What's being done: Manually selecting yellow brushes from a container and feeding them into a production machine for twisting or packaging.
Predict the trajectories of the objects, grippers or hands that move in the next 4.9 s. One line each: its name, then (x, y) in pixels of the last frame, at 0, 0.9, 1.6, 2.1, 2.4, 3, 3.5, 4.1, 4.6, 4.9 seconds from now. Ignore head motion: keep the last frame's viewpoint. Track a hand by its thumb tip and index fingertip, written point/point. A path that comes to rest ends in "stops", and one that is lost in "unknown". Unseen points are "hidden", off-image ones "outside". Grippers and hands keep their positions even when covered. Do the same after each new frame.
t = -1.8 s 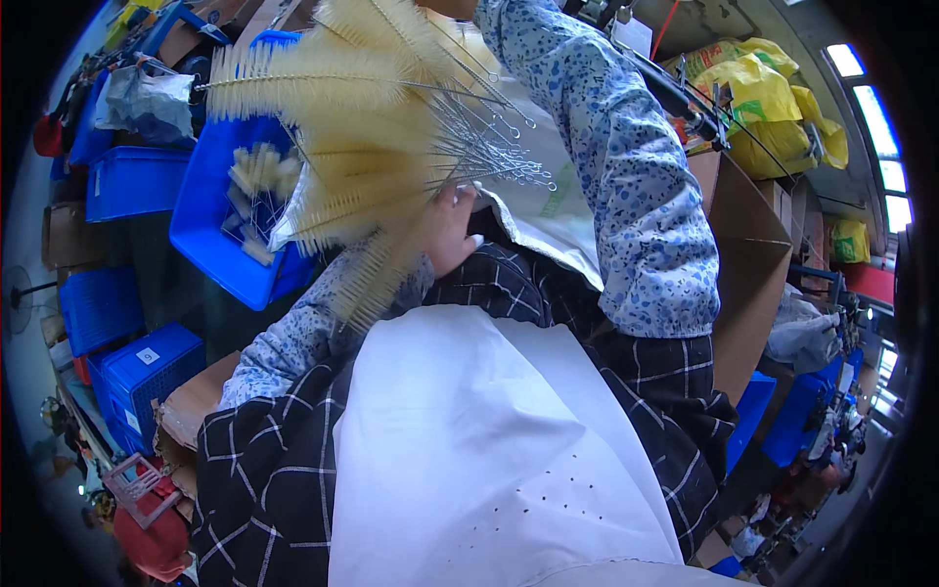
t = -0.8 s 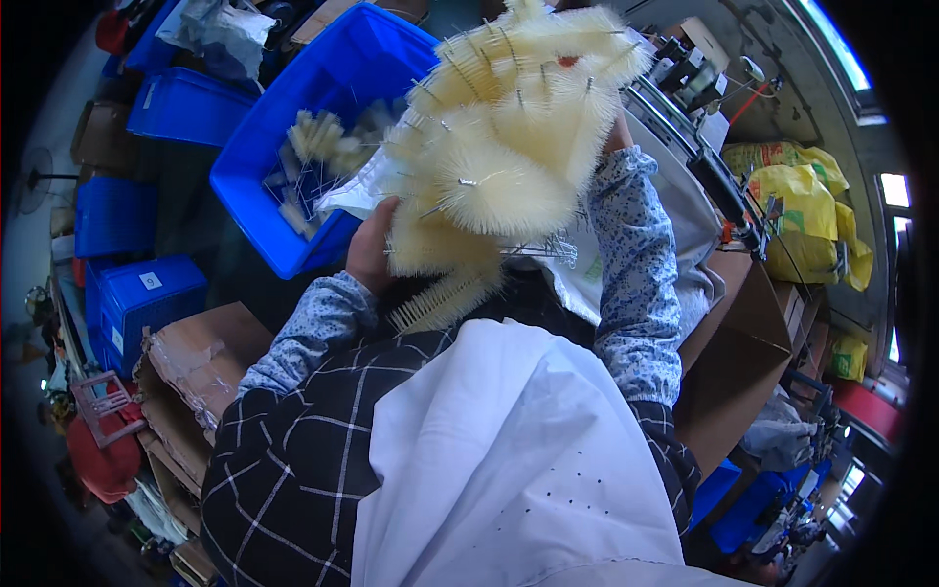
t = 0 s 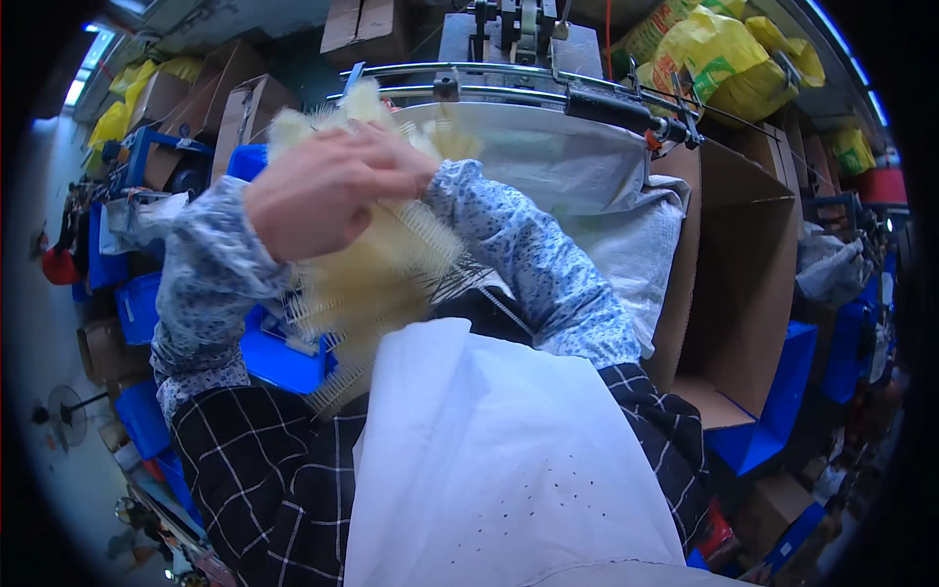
bundle of yellow wire brushes: (374, 257) (378, 170) stops
yellow bottle brush: hidden (433, 99) (473, 64) (275, 210) (274, 212) (528, 171) (551, 190) (590, 68) (586, 63) (584, 60)
yellow bottle brush: hidden hidden outside (445, 100) (427, 82) hidden hidden (408, 58) stops
left hand: (355, 201)/(394, 187) (323, 189)/(344, 165) (235, 21)/outside (420, 98)/(424, 80) (401, 76)/(440, 54) (427, 195)/(431, 174) (418, 158)/(425, 139) (375, 179)/(393, 146) (339, 174)/(369, 143) (329, 182)/(371, 154)
right hand: (346, 174)/(336, 129) (420, 143)/(430, 90) (437, 89)/(468, 67) (304, 229)/(286, 171) (294, 227)/(275, 184) (451, 160)/(480, 114) (560, 199)/(544, 187) (612, 80)/(601, 66) (607, 77)/(598, 63) (610, 72)/(599, 58)

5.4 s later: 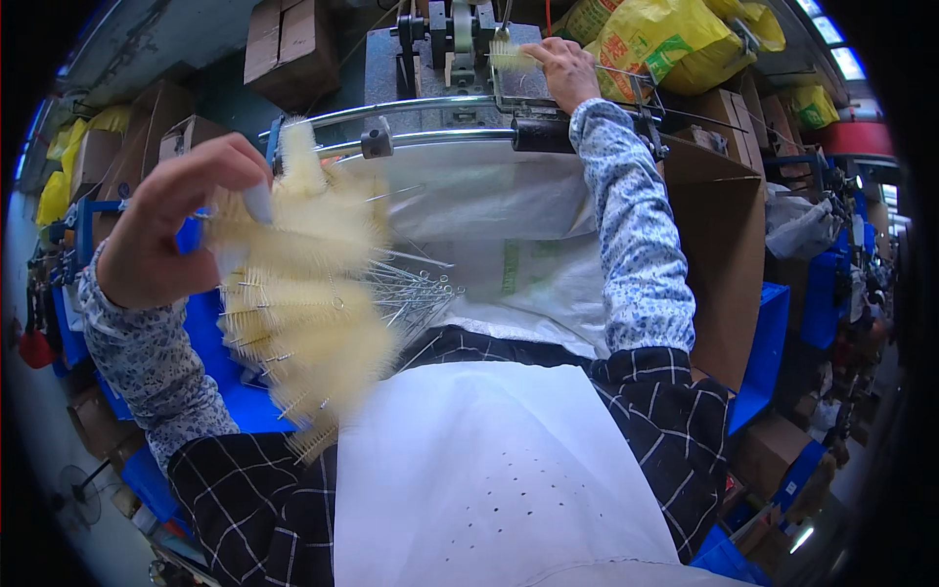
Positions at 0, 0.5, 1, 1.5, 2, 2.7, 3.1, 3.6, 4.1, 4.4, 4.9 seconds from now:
yellow bottle brush: (519, 57) (536, 59) (502, 54) (438, 53) (540, 56) hidden hidden hidden hidden hidden hidden
yellow bottle brush: (293, 235) (311, 214) (286, 211) (328, 201) (338, 171) (450, 177) (533, 68) (526, 65) (518, 64) stops
yellow bottle brush: hidden hidden hidden hidden hidden hidden hidden hidden (298, 163) (264, 168) (149, 190)
sliding metal carriage with black grip: (558, 135) (560, 137) (522, 129) (453, 133) (564, 132) stops
left hand: (224, 254)/(265, 189) (235, 230)/(275, 165) (194, 248)/(221, 167) (246, 220)/(288, 135) (249, 182)/(283, 99) (403, 175)/(429, 124) (288, 164)/(334, 127) (282, 181)/(309, 147) (257, 165)/(285, 143) (215, 171)/(240, 141) (91, 210)/(93, 176)
right hand: (547, 66)/(527, 49) (576, 87)/(588, 62) (545, 80)/(553, 59) (488, 76)/(495, 57) (598, 64)/(600, 53) (492, 183)/(462, 182) (562, 87)/(552, 70) (557, 79)/(542, 63) (544, 70)/(531, 60) stops

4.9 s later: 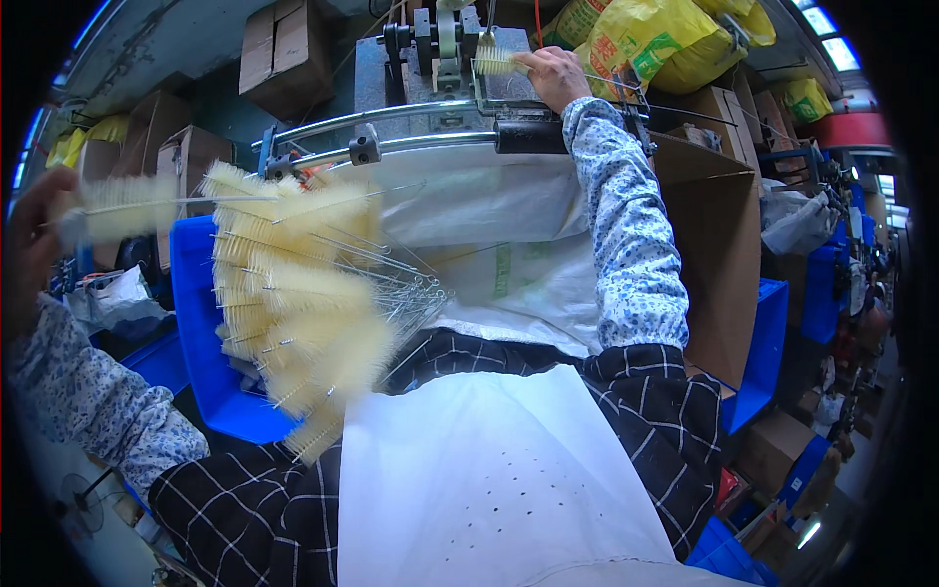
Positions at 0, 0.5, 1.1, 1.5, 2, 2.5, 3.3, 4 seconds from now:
yellow bottle brush: (503, 62) (509, 65) (508, 143) (476, 128) (517, 70) (504, 65) (514, 57) (430, 51)
yellow bottle brush: (129, 205) (339, 168) (425, 194) (407, 182) (373, 176) (364, 173) (341, 175) (321, 127)
sliding metal carriage with black grip: (540, 136) (540, 136) (540, 136) (540, 136) (540, 136) (540, 136) (540, 135) (451, 125)
left hand: (73, 227)/(75, 193) (237, 127)/(298, 41) (435, 156)/(453, 126) (422, 123)/(428, 113) (374, 128)/(366, 85) (355, 121)/(347, 62) (322, 128)/(322, 52) (238, 73)/outside
right hand: (533, 69)/(517, 56) (520, 69)/(515, 65) (566, 145)/(512, 141) (482, 175)/(476, 109) (541, 79)/(527, 62) (526, 72)/(510, 58) (559, 84)/(575, 57) (482, 72)/(488, 52)

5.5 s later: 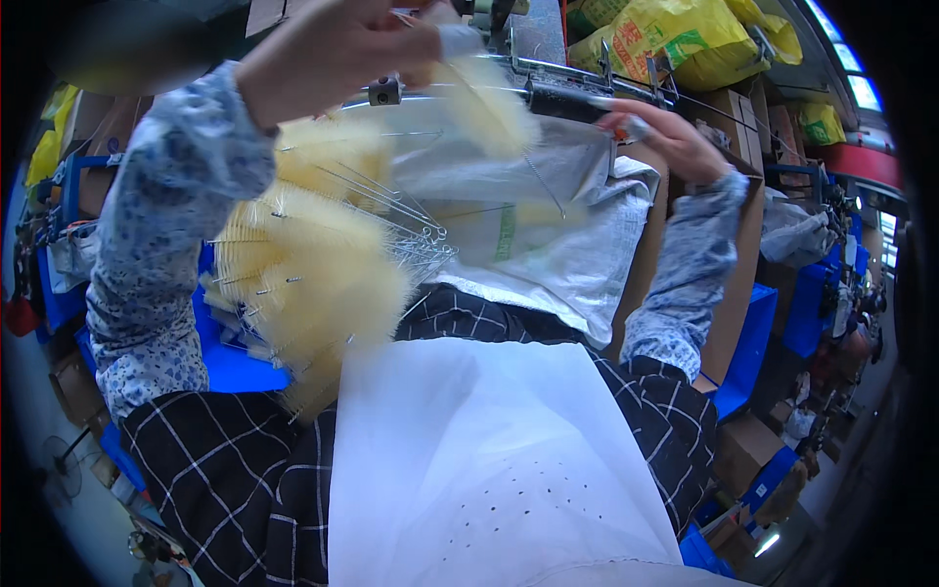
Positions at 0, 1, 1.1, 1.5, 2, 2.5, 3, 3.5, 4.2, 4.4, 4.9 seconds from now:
yellow bottle brush: (481, 100) (532, 36) (529, 37) (527, 26) (527, 26) (456, 18) (514, 27) (556, 35) hidden hidden hidden
yellow bottle brush: hidden (330, 137) (329, 136) (343, 132) (315, 123) (278, 105) (280, 103) (341, 76) (531, 31) (540, 38) (532, 36)
sliding metal carriage with black grip: (569, 103) (569, 103) (569, 103) (569, 103) (549, 101) (468, 92) (530, 100) (563, 105) stops
left hand: (461, 40)/outside (296, 148)/(327, 117) (289, 147)/(322, 114) (296, 138)/(341, 109) (251, 126)/(304, 96) (203, 122)/(256, 68) (217, 112)/(268, 65) (279, 81)/(327, 30) (238, 116)/(229, 45) (227, 125)/(228, 91) (232, 139)/(243, 99)
right hand: (631, 125)/(605, 104) (556, 51)/(544, 35) (552, 53)/(540, 37) (553, 37)/(531, 20) (572, 53)/(583, 36) (504, 40)/(512, 27) (557, 53)/(564, 37) (637, 64)/(631, 56) (561, 61)/(547, 45) (573, 58)/(564, 42) (564, 54)/(554, 38)

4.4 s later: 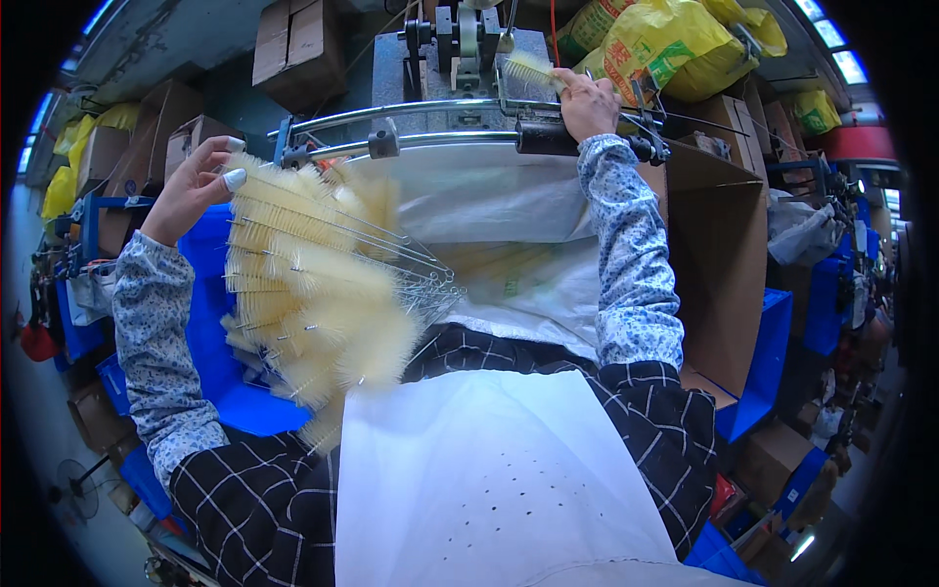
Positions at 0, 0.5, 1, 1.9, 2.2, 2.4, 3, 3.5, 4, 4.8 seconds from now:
yellow bottle brush: (534, 72) (527, 70) (535, 64) (447, 61) (502, 63) (543, 62) (537, 224) hidden hidden hidden
yellow bottle brush: (286, 188) (286, 192) (293, 166) (291, 123) (262, 138) (288, 113) (396, 131) (533, 74) (521, 64) (503, 59)
yellow bottle brush: hidden hidden hidden hidden hidden hidden hidden (305, 191) (303, 172) (304, 146)
sliding metal carriage with black grip: (560, 138) (560, 138) (559, 139) (462, 137) (525, 135) (563, 133) (559, 137) (559, 137) (559, 137) (524, 137)
left hand: (239, 174)/(239, 140) (244, 189)/(252, 151) (240, 158)/(253, 106) (211, 110)/(238, 42) (180, 130)/(197, 65) (188, 108)/(211, 52) (322, 98)/(349, 45) (279, 189)/(282, 154) (253, 172)/(270, 122) (236, 169)/(254, 90)
right hand: (568, 89)/(558, 74) (559, 86)/(548, 70) (575, 85)/(588, 58) (499, 78)/(503, 68) (548, 85)/(555, 69) (598, 71)/(600, 60) (612, 152)/(593, 117) (564, 88)/(556, 72) (555, 78)/(541, 63) (551, 85)/(560, 66)

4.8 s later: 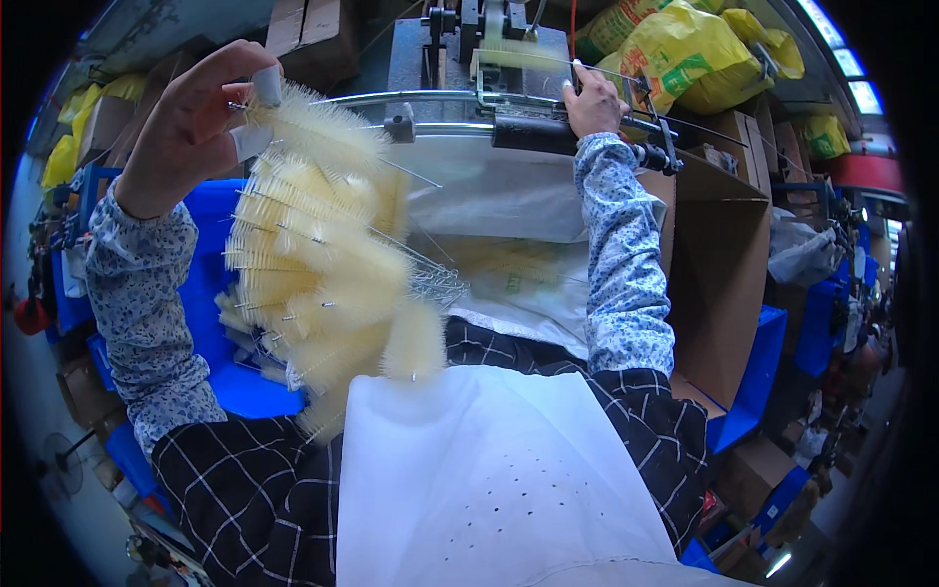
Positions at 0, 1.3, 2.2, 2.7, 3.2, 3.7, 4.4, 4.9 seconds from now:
yellow bottle brush: (522, 56) (585, 92) (543, 267) stops
yellow bottle brush: (320, 129) (439, 188) (546, 70) (540, 69) (542, 62) (537, 59) (480, 52) (562, 60)
yellow bottle brush: (414, 342) (414, 342) (401, 314) (394, 298) (373, 283) (345, 268) (370, 262) (422, 215)
sliding metal carriage with black grip: (537, 135) (571, 139) (571, 139) (571, 139) (571, 139) (556, 138) (501, 130) (577, 146)
left hand: (246, 148)/(272, 66) (341, 156)/(417, 86) (412, 334)/(452, 318) (368, 330)/(402, 306) (292, 394)/(313, 312) (242, 384)/(264, 280) (266, 360)/(315, 245) (300, 226)/(368, 112)
right hand: (568, 85)/(578, 67) (669, 121)/(661, 110) (576, 89)/(572, 70) (569, 88)/(566, 73) (568, 76)/(559, 52) (582, 86)/(591, 68) (532, 79)/(541, 61) (626, 79)/(627, 69)

